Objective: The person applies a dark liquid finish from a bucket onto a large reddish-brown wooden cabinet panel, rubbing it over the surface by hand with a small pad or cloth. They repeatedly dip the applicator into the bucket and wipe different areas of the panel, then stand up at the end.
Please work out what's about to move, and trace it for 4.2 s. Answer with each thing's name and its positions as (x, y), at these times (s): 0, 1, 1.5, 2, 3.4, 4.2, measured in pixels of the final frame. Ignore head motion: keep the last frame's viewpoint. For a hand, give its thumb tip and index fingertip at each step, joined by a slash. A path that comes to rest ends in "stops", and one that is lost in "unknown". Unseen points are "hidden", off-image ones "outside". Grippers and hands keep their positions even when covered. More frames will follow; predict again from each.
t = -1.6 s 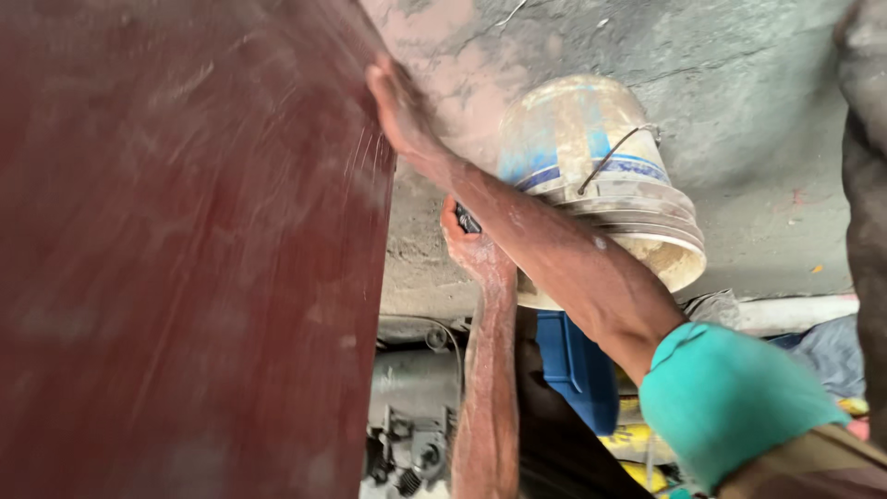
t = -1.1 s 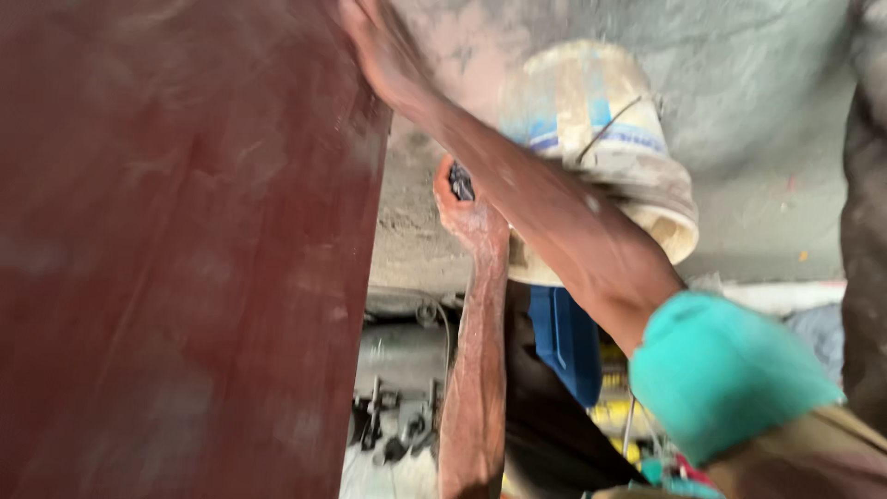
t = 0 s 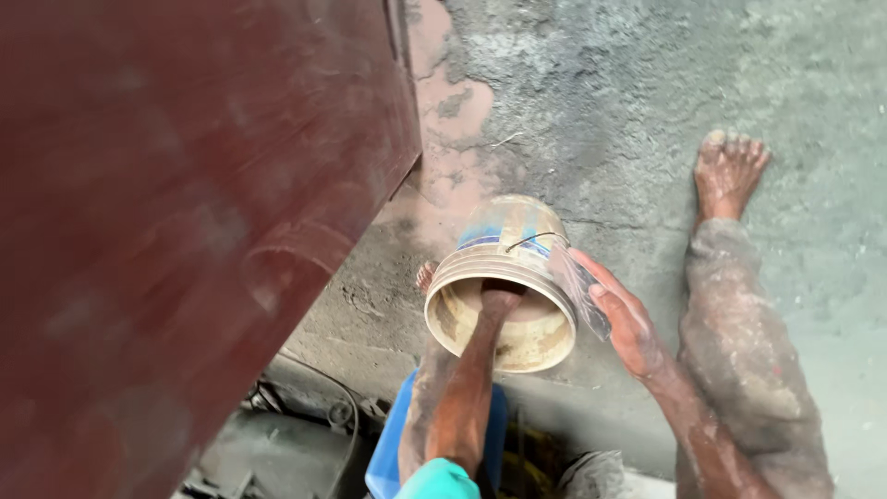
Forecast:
gray sandpaper sheet: (582, 294) (590, 273) (586, 265) (576, 263) (587, 251) (590, 263)
left hand: (537, 281)/(530, 275) (333, 154)/(334, 90) outside (319, 20)/outside (390, 39)/outside (430, 277)/(426, 260)
right hand: (594, 287)/(572, 254) (617, 271)/(589, 235) (610, 255)/(578, 222) (604, 263)/(573, 233) (618, 241)/(580, 221) (622, 257)/(585, 232)

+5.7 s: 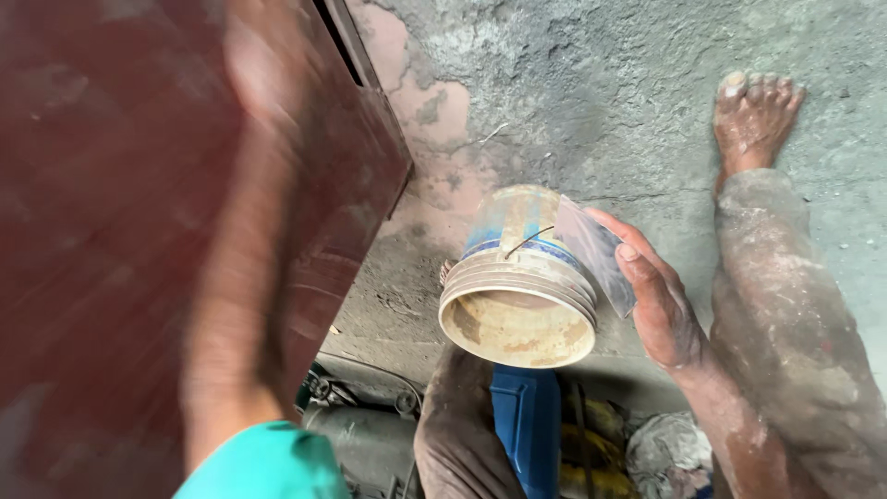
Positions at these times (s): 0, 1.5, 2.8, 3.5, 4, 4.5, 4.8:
gray sandpaper sheet: (596, 254) (633, 286) (598, 276) (594, 270) (594, 268) (594, 268) (586, 275)
left hand: (338, 85)/(315, 38) (379, 69)/(357, 34) (396, 145)/(393, 111) (398, 117)/(377, 80) (397, 126)/(383, 91) (393, 126)/(379, 98) (438, 183)/(435, 169)
right hand: (634, 250)/(594, 220) (693, 282)/(631, 254) (633, 274)/(595, 247) (628, 266)/(590, 238) (632, 262)/(590, 235) (630, 265)/(593, 236) (593, 294)/(573, 250)

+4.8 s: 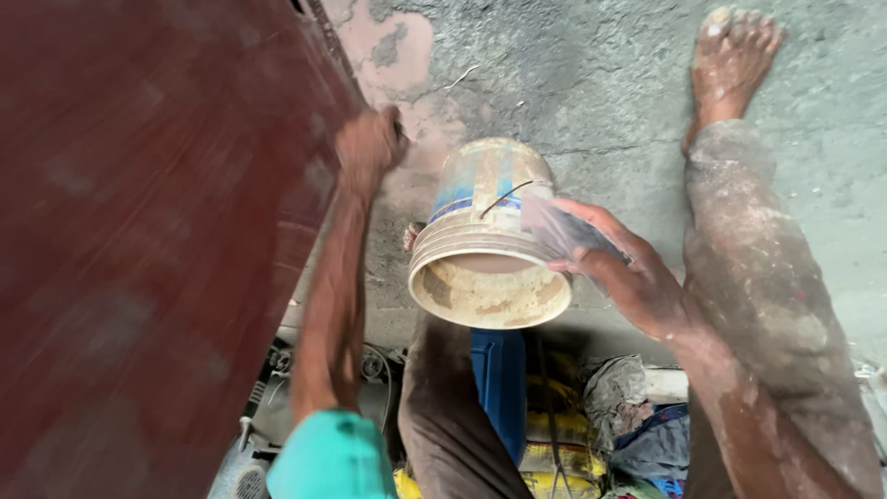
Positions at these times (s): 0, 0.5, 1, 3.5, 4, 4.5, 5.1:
gray sandpaper sheet: (565, 231) (500, 281) hidden (285, 2) hidden hidden (333, 16)
small dark striped cloth: hidden (410, 230) (410, 220) (415, 247) stops
left hand: (398, 135)/(395, 119) (414, 217)/(411, 211) (417, 212)/(405, 203) (422, 236)/(414, 228) stops
right hand: (574, 251)/(550, 205) (519, 299)/(504, 274) (513, 259)/(508, 247) (281, 3)/outside unknown

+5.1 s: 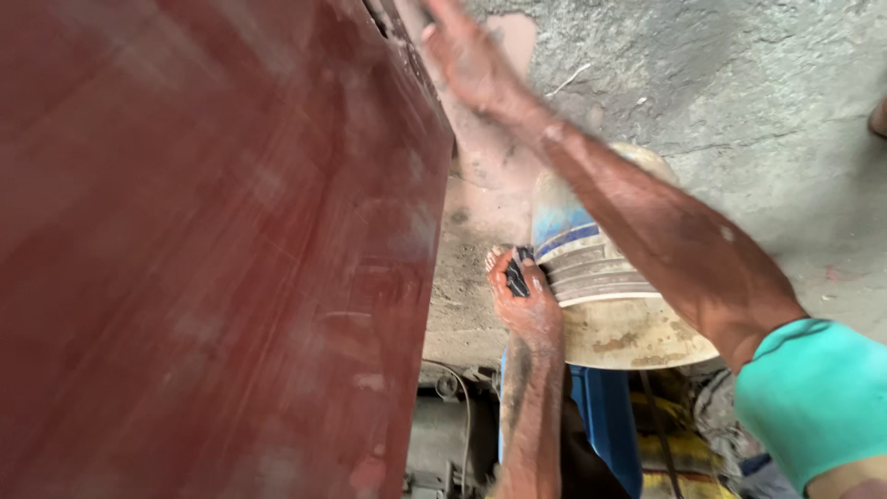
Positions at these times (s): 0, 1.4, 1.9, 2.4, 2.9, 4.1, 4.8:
gray sandpaper sheet: (413, 25) (648, 273) (619, 344) (597, 320) (584, 324) (572, 306) hidden
small dark striped cloth: (518, 274) (526, 309) (638, 389) (651, 362) (638, 349) (639, 324) (630, 333)
left hand: (525, 263)/(513, 253) (525, 294)/(524, 279) (625, 361)/(637, 355) (610, 352)/(627, 326) (600, 358)/(614, 360) (575, 335)/(585, 331) (585, 330)/(555, 306)
right hand: (420, 40)/outside (673, 277)/(651, 251) (638, 348)/(625, 317) (647, 331)/(620, 309) (620, 316)/(605, 300) (616, 293)/(623, 280) (610, 301)/(618, 293)

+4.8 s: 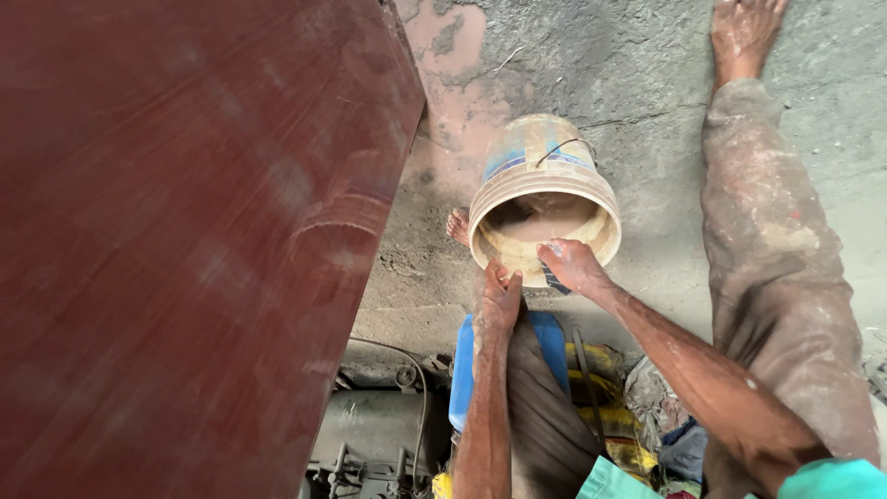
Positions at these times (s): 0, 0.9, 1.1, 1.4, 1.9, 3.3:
small dark striped cloth: (554, 277) (550, 254) (550, 250) (543, 247) (554, 252) outside
left hand: (521, 275)/(499, 260) (548, 248)/(524, 239) (559, 254)/(523, 241) (558, 250)/(532, 241) (567, 251)/(534, 244) (486, 209)/(493, 199)
right hand: (539, 249)/(547, 249) (544, 253)/(537, 237) (547, 254)/(537, 241) (537, 250)/(531, 253) (547, 247)/(540, 245) (375, 21)/outside

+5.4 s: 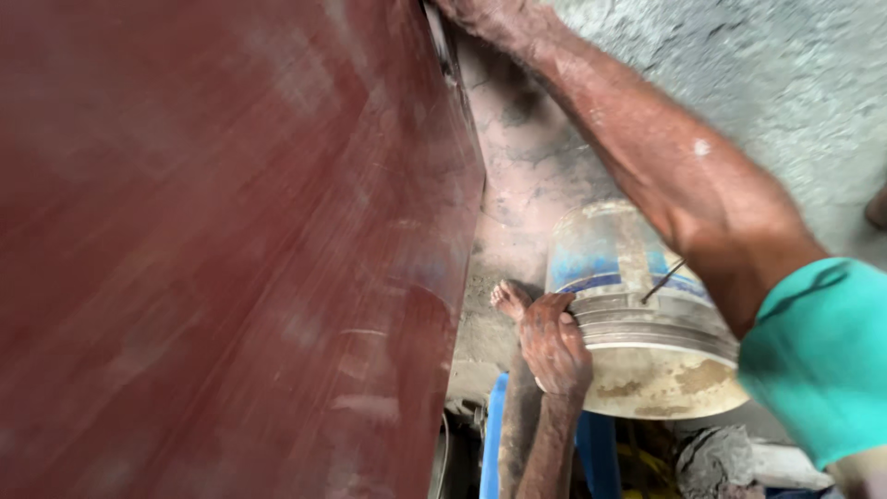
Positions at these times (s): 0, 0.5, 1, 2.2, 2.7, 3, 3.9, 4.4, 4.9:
small dark striped cloth: hidden (456, 61) hidden outside outside outside outside hidden hidden
left hand: (564, 313)/(567, 294) (564, 311)/(569, 291) (565, 312)/(569, 291) outside outside outside outside outside outside

